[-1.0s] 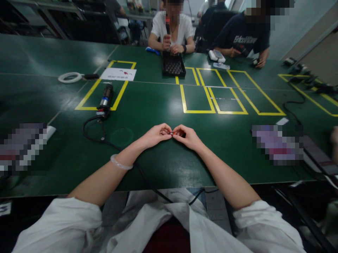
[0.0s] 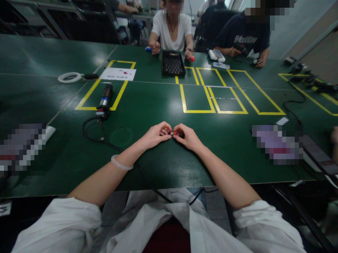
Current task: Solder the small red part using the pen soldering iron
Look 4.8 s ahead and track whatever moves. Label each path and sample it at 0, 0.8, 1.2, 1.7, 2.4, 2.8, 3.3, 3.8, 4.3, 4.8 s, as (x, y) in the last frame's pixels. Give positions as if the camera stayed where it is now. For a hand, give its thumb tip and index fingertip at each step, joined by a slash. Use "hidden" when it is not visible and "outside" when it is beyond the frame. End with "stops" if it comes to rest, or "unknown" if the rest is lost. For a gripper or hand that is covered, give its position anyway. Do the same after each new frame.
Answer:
black and blue corded pen soldering iron: (106, 100) (106, 100) (106, 100) (129, 104) (174, 119) (175, 119) (175, 120) (175, 119) (175, 118) (147, 105)
small red part: (173, 133) (173, 133) (172, 133) (172, 133) (174, 133) (173, 132) (173, 132) (173, 133) (174, 131) (145, 118)
left hand: (172, 138)/(171, 131) (121, 111)/(109, 101) (115, 114)/(103, 110) (138, 120)/(129, 109) (169, 137)/(171, 122) (170, 137)/(170, 122) (171, 137)/(171, 122) (173, 135)/(172, 121) (173, 134)/(175, 120) (148, 119)/(145, 108)

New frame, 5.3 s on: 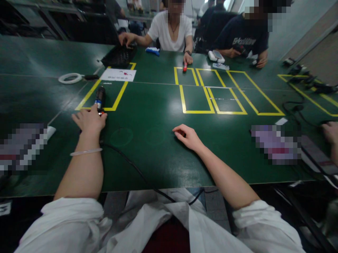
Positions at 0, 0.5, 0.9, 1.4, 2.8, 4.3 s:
small red part: (101, 113) (98, 110) (160, 122) (172, 134) stops
left hand: (107, 113)/(98, 108) (106, 111)/(102, 110) (161, 124)/(160, 120) (172, 134)/(171, 131) (172, 136)/(172, 130) (112, 108)/(95, 98)

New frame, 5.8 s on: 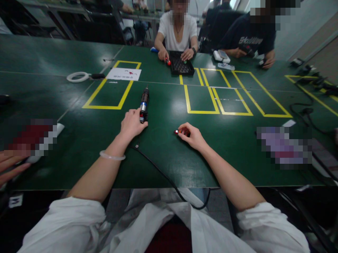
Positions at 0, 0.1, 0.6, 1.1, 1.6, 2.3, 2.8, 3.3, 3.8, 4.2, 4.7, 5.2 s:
black and blue corded pen soldering iron: (144, 105) (155, 109) (181, 120) (180, 120) (180, 119) (142, 104) (109, 101) stops
small red part: (177, 131) (177, 131) (177, 133) (177, 134) (176, 132) (133, 121) (106, 113) (105, 111) (162, 121) (175, 134) stops
left hand: (147, 122)/(142, 111) (155, 126)/(152, 113) (174, 138)/(176, 123) (176, 138)/(177, 123) (177, 134)/(177, 121) (142, 118)/(137, 107) (113, 112)/(105, 105) (111, 115)/(104, 112) (163, 124)/(163, 119) (175, 134)/(174, 132) (174, 130)/(174, 132) (176, 135)/(175, 133)

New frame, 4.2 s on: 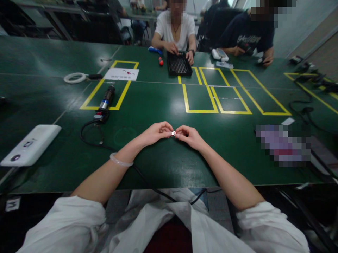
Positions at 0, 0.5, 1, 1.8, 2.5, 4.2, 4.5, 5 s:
black and blue corded pen soldering iron: (106, 103) (106, 103) (106, 103) (106, 103) (106, 103) hidden (133, 104) (176, 120)

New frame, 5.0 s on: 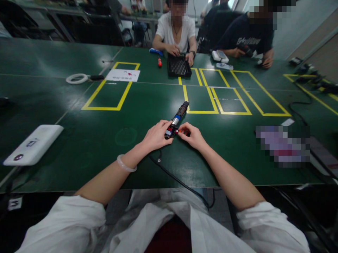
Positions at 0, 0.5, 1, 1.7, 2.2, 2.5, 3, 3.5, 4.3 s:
black and blue corded pen soldering iron: (177, 120) (179, 122) (180, 122) (180, 121) (168, 113) (136, 103) (105, 101) stops
small red part: (177, 132) (176, 134) (176, 134) (176, 133) (162, 126) (131, 115) (104, 112) (102, 108) (175, 135)
left hand: (171, 138)/(173, 122) (173, 139)/(176, 124) (173, 139)/(176, 124) (178, 136)/(175, 123) (166, 128)/(164, 115) (138, 115)/(132, 105) (111, 114)/(99, 106) (107, 110)/(101, 108) (175, 135)/(174, 134)

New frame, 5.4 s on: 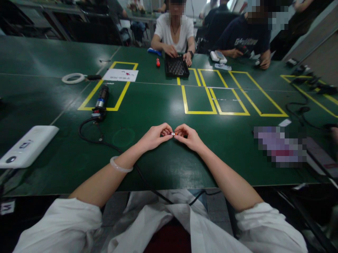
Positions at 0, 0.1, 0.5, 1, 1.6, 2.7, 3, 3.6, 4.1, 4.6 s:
black and blue corded pen soldering iron: (101, 103) (101, 103) (101, 103) (101, 103) (99, 103) (157, 112) (173, 120) (175, 121) (177, 120) (166, 115)
small red part: (173, 134) (173, 134) (174, 134) (174, 133) (174, 134) (175, 132) (175, 133) (173, 134) (174, 134) (159, 128)
left hand: (173, 137)/(172, 134) (173, 137)/(172, 134) (173, 138)/(173, 132) (170, 131)/(169, 130) (109, 116)/(96, 113) (156, 129)/(153, 115) (168, 138)/(171, 123) (169, 140)/(173, 124) (174, 136)/(172, 123) (162, 129)/(160, 116)

